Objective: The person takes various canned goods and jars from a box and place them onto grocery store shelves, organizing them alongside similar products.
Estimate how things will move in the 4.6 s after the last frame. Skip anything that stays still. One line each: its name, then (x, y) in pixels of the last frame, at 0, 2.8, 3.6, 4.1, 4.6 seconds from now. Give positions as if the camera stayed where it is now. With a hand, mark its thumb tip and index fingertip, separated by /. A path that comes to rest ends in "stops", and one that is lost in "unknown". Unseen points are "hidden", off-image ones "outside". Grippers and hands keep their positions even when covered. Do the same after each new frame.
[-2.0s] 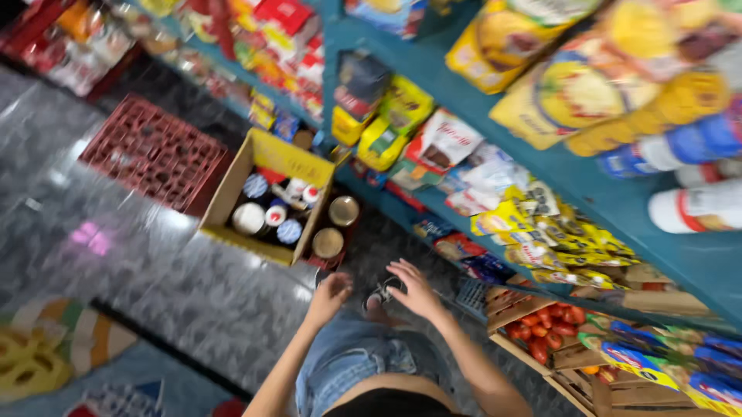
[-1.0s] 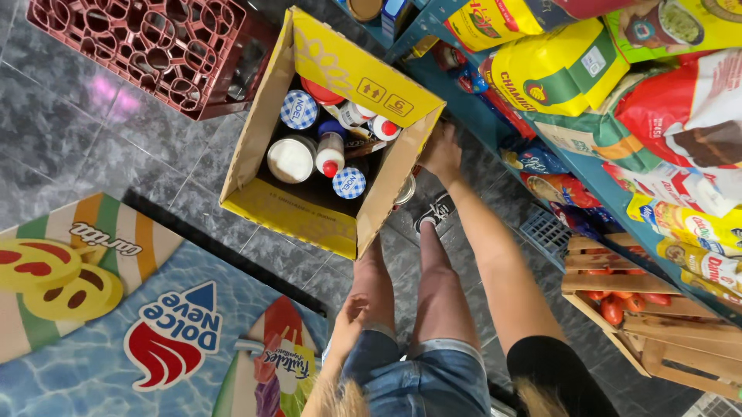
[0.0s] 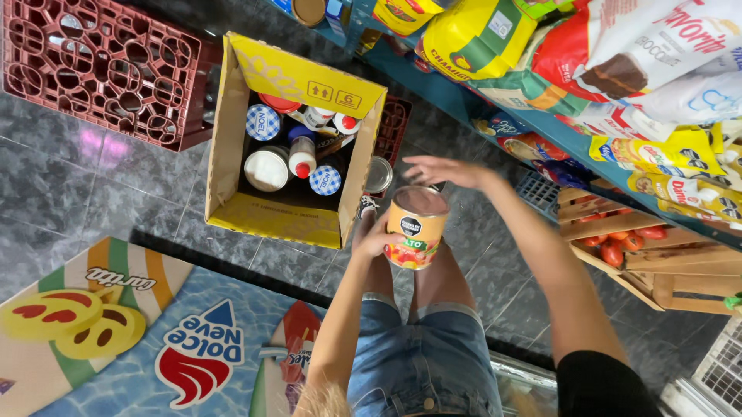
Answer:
orange Molto peach can: (416, 227) hidden hidden outside hidden

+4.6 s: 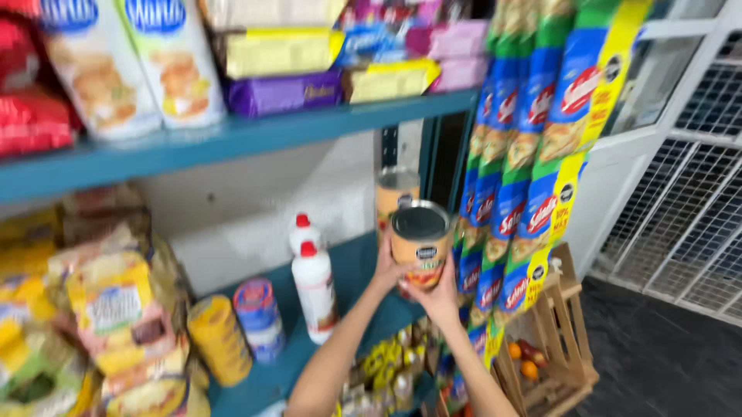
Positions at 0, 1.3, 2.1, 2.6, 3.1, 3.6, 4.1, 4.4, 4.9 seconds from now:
tall white bottle with red cap: (315, 292) (315, 292) (315, 292) (315, 292) (354, 296) (393, 288) stops
tall white bottle with red cap: (303, 235) (303, 235) (303, 235) (303, 235) (303, 235) (303, 235) (304, 282) (315, 275) (361, 255)
left hand: (430, 262)/(395, 210) (435, 257)/(394, 238) (442, 271)/(394, 238) (356, 354)/(312, 340) (380, 339)/(350, 311) (402, 332)/(377, 285) (338, 303)/(282, 292) (345, 290)/(299, 277) (348, 267)/(348, 259)
right hand: (394, 291)/(448, 247) (409, 279)/(451, 240) (407, 276)/(453, 243) (383, 355)/(401, 322) (366, 356)/(383, 326) (381, 323)/(412, 298) (416, 373)/(435, 351) (431, 409)/(430, 396) (385, 323)/(410, 297)

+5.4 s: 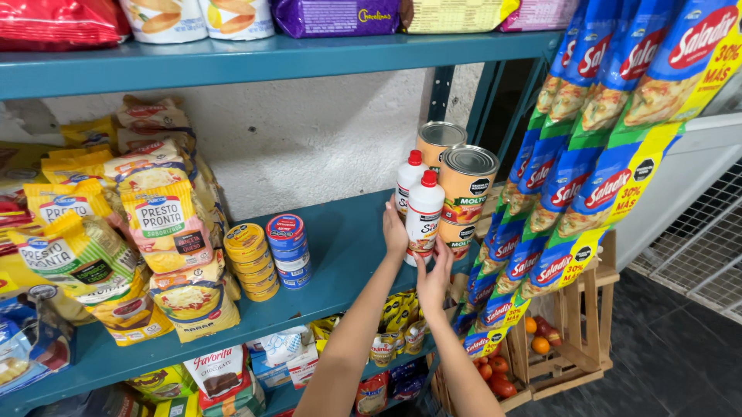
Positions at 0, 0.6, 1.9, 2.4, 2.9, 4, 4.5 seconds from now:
left hand: (387, 202)/(396, 193) outside outside outside outside outside outside
right hand: (414, 255)/(441, 236) outside/(350, 400) outside outside outside outside outside

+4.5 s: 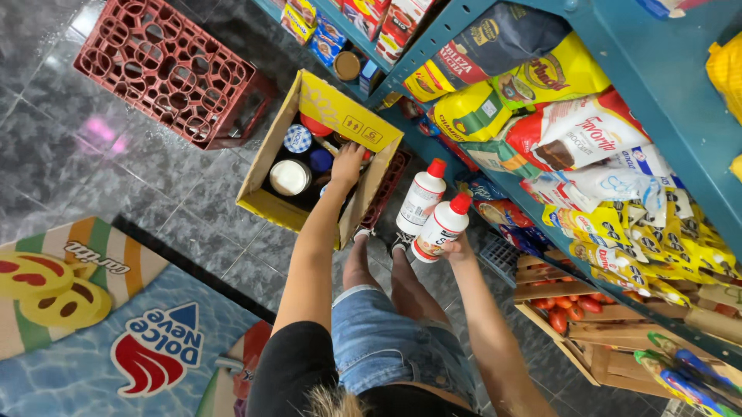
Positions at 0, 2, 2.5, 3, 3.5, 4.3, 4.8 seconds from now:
small white bottle with red cap: (441, 228) hidden hidden outside outside outside outside
small white bottle with red cap: (421, 199) hidden hidden (655, 333) outside outside outside
small white bottle with red cap: (364, 155) outside outside outside stops
left hand: (361, 164)/(372, 138) outside outside outside outside outside outside

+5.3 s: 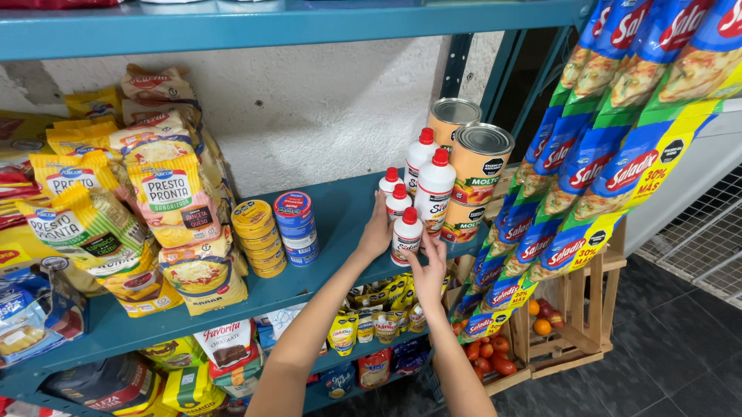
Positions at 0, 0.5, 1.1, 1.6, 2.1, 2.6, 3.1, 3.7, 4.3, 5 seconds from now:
left hand: (403, 222)/(385, 189) (394, 215)/(388, 198) (377, 178)/(383, 180) (348, 395)/(354, 387) outside outside outside outside outside outside
right hand: (405, 251)/(427, 228) (405, 245)/(423, 227) (403, 251)/(426, 234) (339, 366)/(336, 353) outside outside outside outside outside outside

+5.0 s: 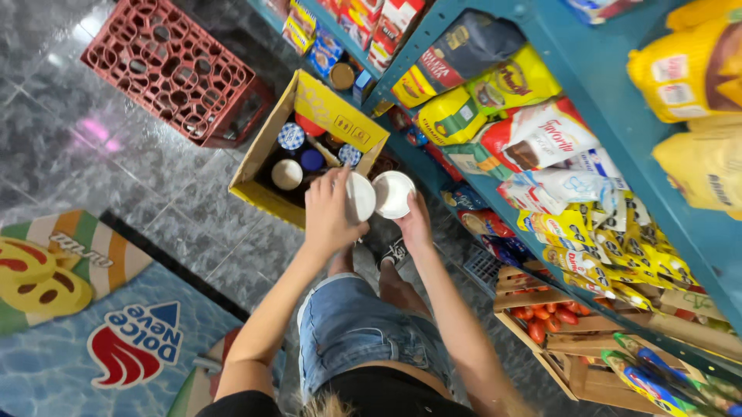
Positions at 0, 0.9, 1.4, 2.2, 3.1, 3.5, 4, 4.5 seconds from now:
round tub with white lid: (393, 195) hidden hidden outside outside outside hidden hidden
round tub with white lid: (356, 197) (583, 311) outside outside outside outside hidden hidden
left hand: (364, 233)/(349, 171) (590, 365)/(624, 290) outside outside outside (502, 318)/(508, 310) (351, 253)/(354, 241) (297, 175)/(289, 164)
right hand: (411, 188)/(409, 178) (585, 304)/(561, 267) (736, 365)/(715, 323) outside (651, 365)/(638, 343) (569, 299)/(555, 284) (451, 281)/(439, 274) (429, 261)/(419, 256)

